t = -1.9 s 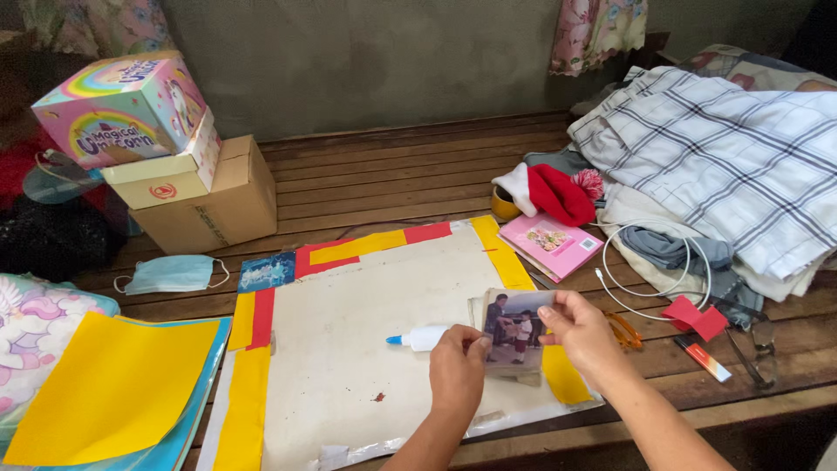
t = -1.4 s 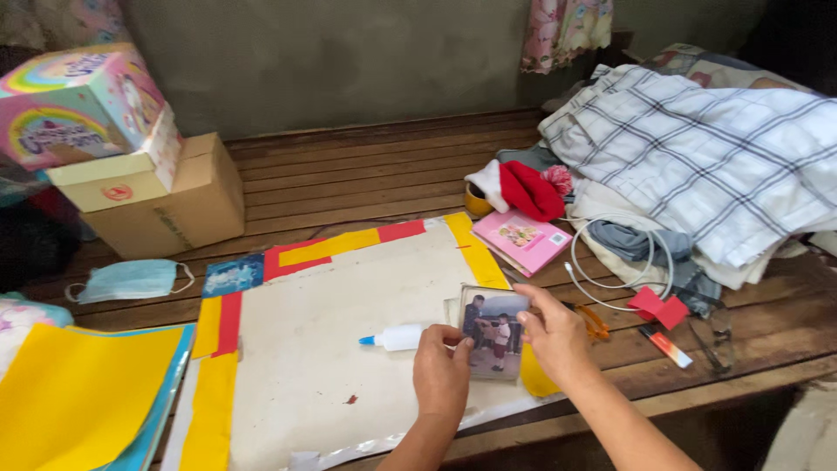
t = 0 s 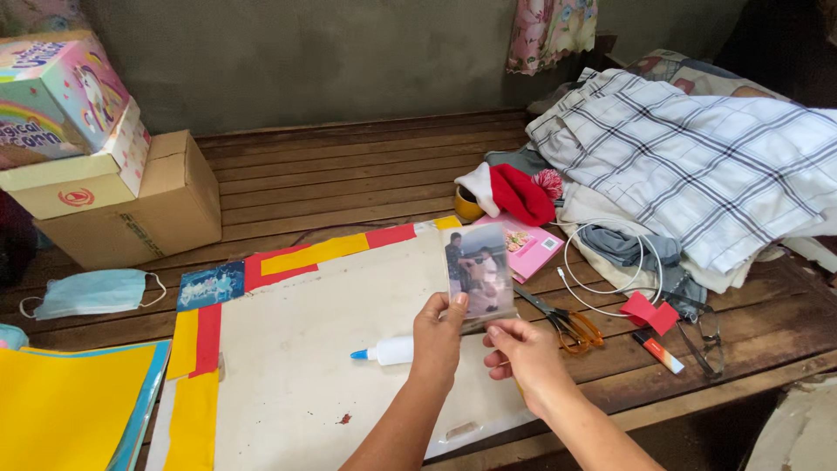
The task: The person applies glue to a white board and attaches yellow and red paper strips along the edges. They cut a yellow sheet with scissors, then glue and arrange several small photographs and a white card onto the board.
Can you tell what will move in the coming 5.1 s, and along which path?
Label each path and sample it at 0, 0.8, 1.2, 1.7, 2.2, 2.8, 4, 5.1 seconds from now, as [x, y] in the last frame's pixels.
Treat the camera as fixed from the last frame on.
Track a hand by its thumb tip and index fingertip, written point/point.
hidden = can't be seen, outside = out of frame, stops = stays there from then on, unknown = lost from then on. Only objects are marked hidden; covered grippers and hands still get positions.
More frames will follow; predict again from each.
photo of man and schoolchild: hidden hidden hidden hidden [459, 317] [434, 280] [405, 280] [269, 235]
photos in clear plastic sleeve: [479, 275] [513, 366] [522, 380] [523, 383] [556, 386] [532, 374] stops
left hand: [463, 296]/[467, 309] [462, 340]/[473, 331] [493, 346]/[493, 360] [492, 344]/[485, 351] [421, 293]/[423, 300] [403, 327]/[400, 298] [345, 283]/[350, 292] [246, 252]/[250, 252]
right hand: [492, 330]/[485, 330] [529, 344]/[520, 333] [528, 349]/[515, 341] [556, 370]/[544, 365] [576, 352]/[576, 347] [467, 283]/[461, 284] [436, 278]/[431, 283] [368, 281]/[365, 283]

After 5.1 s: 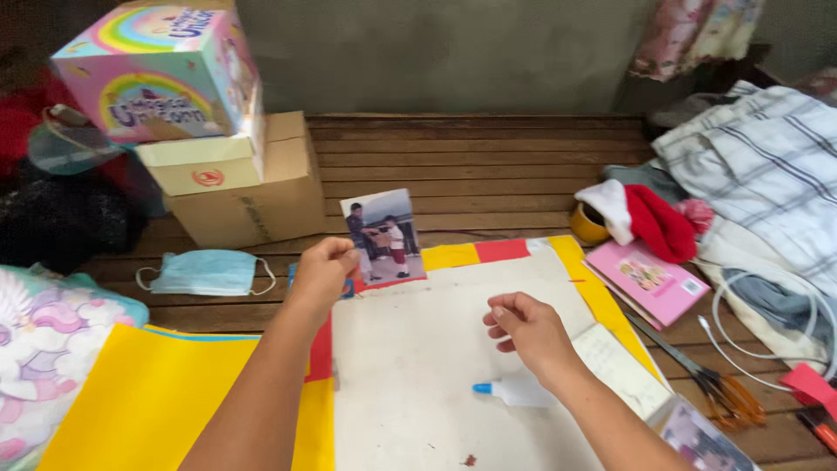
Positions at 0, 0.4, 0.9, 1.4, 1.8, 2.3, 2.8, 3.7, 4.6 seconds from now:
photo of man and schoolchild: [383, 239] [362, 244] [323, 225] [319, 235] [318, 243] [316, 245] [317, 245] [320, 247] [321, 250]
white glue bottle with blue tip: [521, 391] [522, 394] [457, 271] [393, 237] [383, 238] [374, 240] [370, 244] stops
left hand: [360, 256]/[361, 255] [339, 263]/[339, 261] [311, 247]/[312, 247] [300, 257]/[300, 253] [295, 266]/[294, 257] stops
right hand: [500, 309]/[490, 308] [512, 391]/[506, 352] [464, 290]/[471, 268] [402, 241]/[413, 224] [397, 245]/[398, 228] [387, 249]/[388, 231] [385, 253]/[386, 235] stops

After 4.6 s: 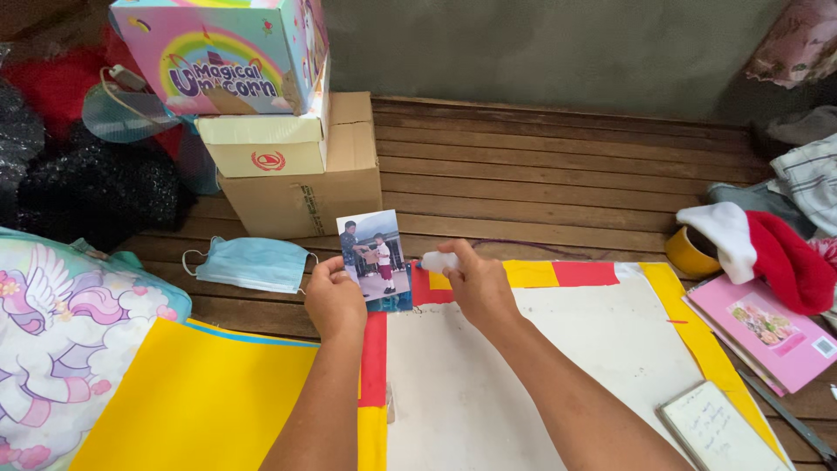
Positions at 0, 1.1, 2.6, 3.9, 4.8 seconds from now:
photo of man and schoolchild: [374, 255] [370, 253] [374, 256] [425, 285] [445, 289]
white glue bottle with blue tip: [438, 262] [442, 273] [462, 281] [538, 300] [551, 299]
left hand: [338, 275]/[342, 263] [337, 274]/[341, 262] [339, 276]/[345, 264] [395, 293]/[396, 280] [412, 297]/[410, 291]
right hand: [449, 270]/[446, 249] [452, 274]/[451, 252] [474, 278]/[469, 255] [555, 280]/[553, 281] [474, 293]/[472, 300]

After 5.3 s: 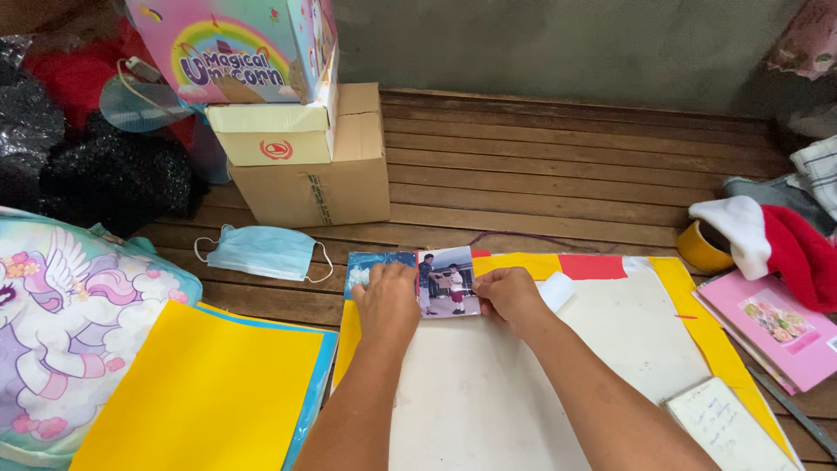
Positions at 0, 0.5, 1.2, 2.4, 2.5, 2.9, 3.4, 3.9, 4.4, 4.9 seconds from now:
left hand: [403, 295]/[414, 273] [406, 295]/[419, 275] [409, 299]/[422, 283] [409, 304]/[422, 283] [410, 304]/[422, 283] [419, 308]/[422, 282] [413, 316]/[422, 282] [415, 317]/[422, 282] [413, 315]/[420, 281] [412, 311]/[418, 285]
right hand: [475, 285]/[475, 293] [471, 286]/[474, 291] [476, 287]/[483, 290] [463, 277]/[450, 262] [478, 278]/[464, 261] [430, 314]/[459, 271] [471, 306]/[480, 253] [482, 283]/[466, 255] [501, 329]/[474, 308] [505, 344]/[474, 319]

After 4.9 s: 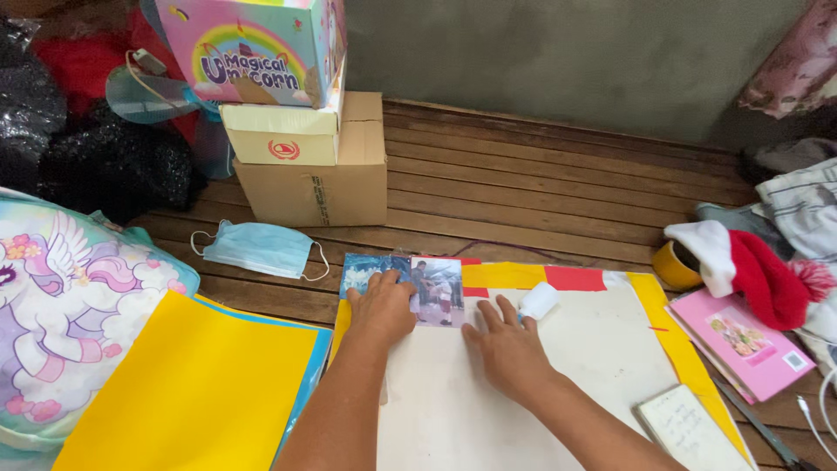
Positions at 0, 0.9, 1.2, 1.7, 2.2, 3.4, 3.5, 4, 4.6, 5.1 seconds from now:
photo of man and schoolchild: [437, 292] [437, 292] [437, 292] [442, 292] [441, 283] [470, 297] [470, 295] [471, 296] [460, 281] [460, 330]
white glue bottle with blue tip: [538, 302] [539, 305] [523, 322] [517, 321] [559, 290] [514, 292] [514, 292] [510, 292] [520, 279] [543, 256]
left hand: [407, 316]/[414, 291] [406, 331]/[413, 328] [425, 331]/[433, 322] [454, 323]/[425, 284] [461, 322]/[436, 284] [479, 348]/[450, 284] [476, 345]/[449, 283] [469, 343]/[452, 285] [464, 323]/[447, 294] [437, 319]/[434, 322]
right hand: [496, 353]/[467, 327] [543, 344]/[544, 328] [517, 337]/[538, 320] [520, 342]/[529, 308] [548, 292]/[552, 306] [520, 276]/[500, 286] [520, 277]/[500, 286] [518, 279]/[498, 283] [527, 265]/[508, 265] [541, 256]/[550, 253]

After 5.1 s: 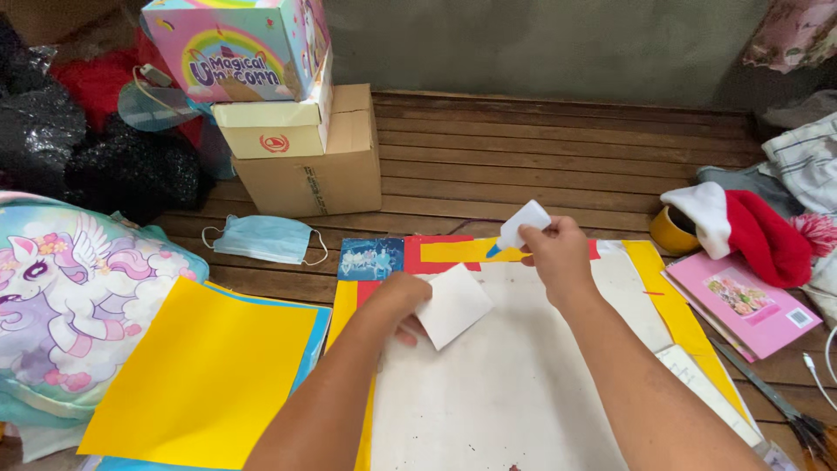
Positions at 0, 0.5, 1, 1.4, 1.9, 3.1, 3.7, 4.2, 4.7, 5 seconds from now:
photo of man and schoolchild: [451, 305] [465, 312] [464, 313] [464, 312] [458, 314] [430, 255] [424, 266] [425, 264] stops
white glue bottle with blue tip: [522, 226] [491, 246] [489, 248] [489, 251] [505, 266] [539, 275] stops
left hand: [429, 296]/[428, 300] [423, 293]/[425, 309] [418, 293]/[422, 307] [419, 290]/[422, 303] [412, 298]/[417, 307] [445, 281]/[443, 276] [457, 298]/[456, 293] [457, 296]/[456, 293] [456, 302]/[460, 291] [461, 282]/[462, 271]
right hand: [523, 228]/[535, 224] [492, 255]/[499, 229] [491, 256]/[496, 232] [493, 257]/[496, 233] [512, 268]/[511, 240] [555, 270]/[548, 265] stops

